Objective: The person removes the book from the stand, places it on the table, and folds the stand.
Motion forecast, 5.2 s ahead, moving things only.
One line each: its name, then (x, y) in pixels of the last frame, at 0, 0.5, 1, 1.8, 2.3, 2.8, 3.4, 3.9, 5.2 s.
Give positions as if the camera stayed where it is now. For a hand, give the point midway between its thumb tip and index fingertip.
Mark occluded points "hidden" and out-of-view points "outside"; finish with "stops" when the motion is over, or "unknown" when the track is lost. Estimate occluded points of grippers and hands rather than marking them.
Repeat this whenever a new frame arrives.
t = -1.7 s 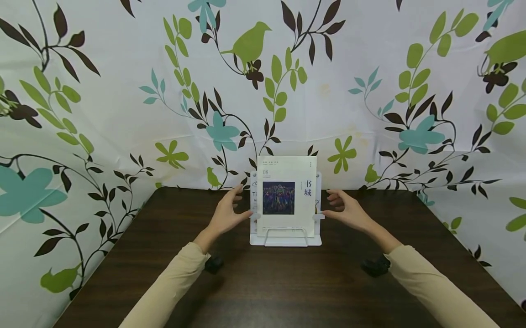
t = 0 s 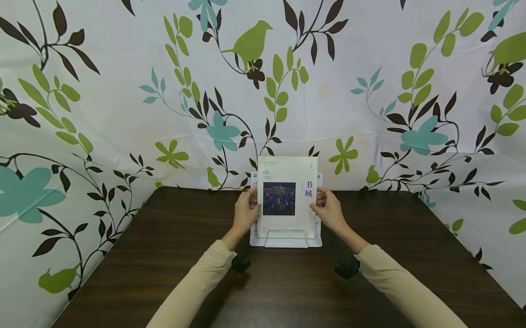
white book with dark cover picture: (287, 198) (288, 197) (288, 198) (288, 197) (287, 196) (287, 190) (289, 180) (289, 175) (307, 192)
left hand: (255, 198) (256, 198) (257, 199) (256, 200) (256, 198) (256, 193) (256, 180) (255, 176) (274, 194)
right hand: (314, 199) (314, 199) (314, 200) (315, 199) (315, 196) (315, 191) (318, 182) (319, 178) (339, 195)

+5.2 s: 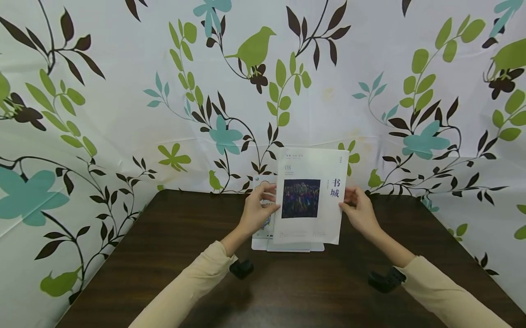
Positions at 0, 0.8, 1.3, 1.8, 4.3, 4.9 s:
white book with dark cover picture: (309, 196) (319, 217) (329, 227) (343, 237) (380, 266) (380, 268)
left hand: (277, 197) (285, 213) (294, 222) (308, 231) (342, 266) (343, 269)
right hand: (342, 199) (351, 215) (361, 225) (373, 234) unknown

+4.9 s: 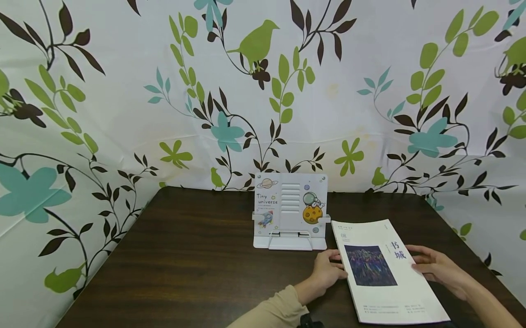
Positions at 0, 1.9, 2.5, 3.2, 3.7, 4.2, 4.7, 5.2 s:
white book with dark cover picture: (384, 268) (380, 273) (376, 281) stops
left hand: (346, 268) (346, 272) (319, 259) (253, 230) (245, 216) (252, 211) stops
right hand: (414, 261) (413, 272) (408, 251) (370, 225) (338, 215) (331, 211) (327, 210) (327, 209)

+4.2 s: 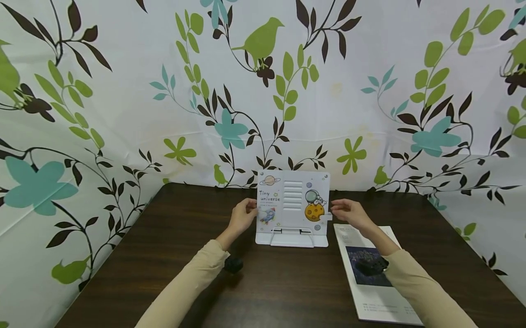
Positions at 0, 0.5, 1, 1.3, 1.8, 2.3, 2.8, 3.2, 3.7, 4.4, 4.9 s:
white folding book stand with space cartoons: (293, 209) (292, 209) (293, 208) (293, 208) (292, 211) (293, 216) (293, 222) (294, 225) (295, 230) stops
left hand: (255, 207) (254, 207) (254, 207) (254, 207) (253, 211) (254, 220) (257, 233) (259, 240) (266, 250) (265, 246) (259, 213)
right hand: (333, 208) (329, 208) (329, 206) (329, 206) (329, 207) (329, 208) (327, 208) (326, 208) (323, 206) (326, 205) (323, 242)

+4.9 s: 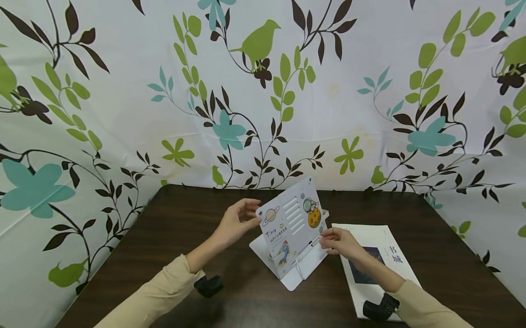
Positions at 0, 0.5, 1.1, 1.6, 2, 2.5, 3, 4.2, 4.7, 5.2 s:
white folding book stand with space cartoons: (294, 232) (294, 232) (294, 232) (295, 232) (299, 231) (305, 230) stops
left hand: (258, 213) (258, 216) (259, 217) (265, 223) (278, 228) (294, 229) (300, 229) (274, 230) (280, 242) (283, 249)
right hand: (321, 241) (310, 254) (306, 253) (310, 248) (314, 241) (319, 236) (321, 234) (311, 228) (305, 236) (308, 239)

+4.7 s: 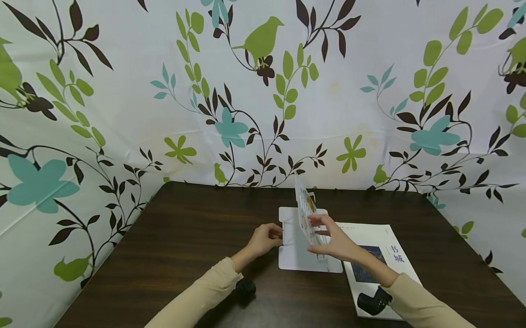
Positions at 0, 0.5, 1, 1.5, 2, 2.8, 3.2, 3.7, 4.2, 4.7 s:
white folding book stand with space cartoons: (307, 228) (307, 227) (308, 228) (311, 228) (322, 229) (323, 228) (323, 229) (323, 229) (323, 229) (319, 228)
right hand: (306, 234) (309, 237) (309, 238) (313, 237) (328, 234) (330, 235) (330, 235) (330, 235) (329, 236) (324, 237)

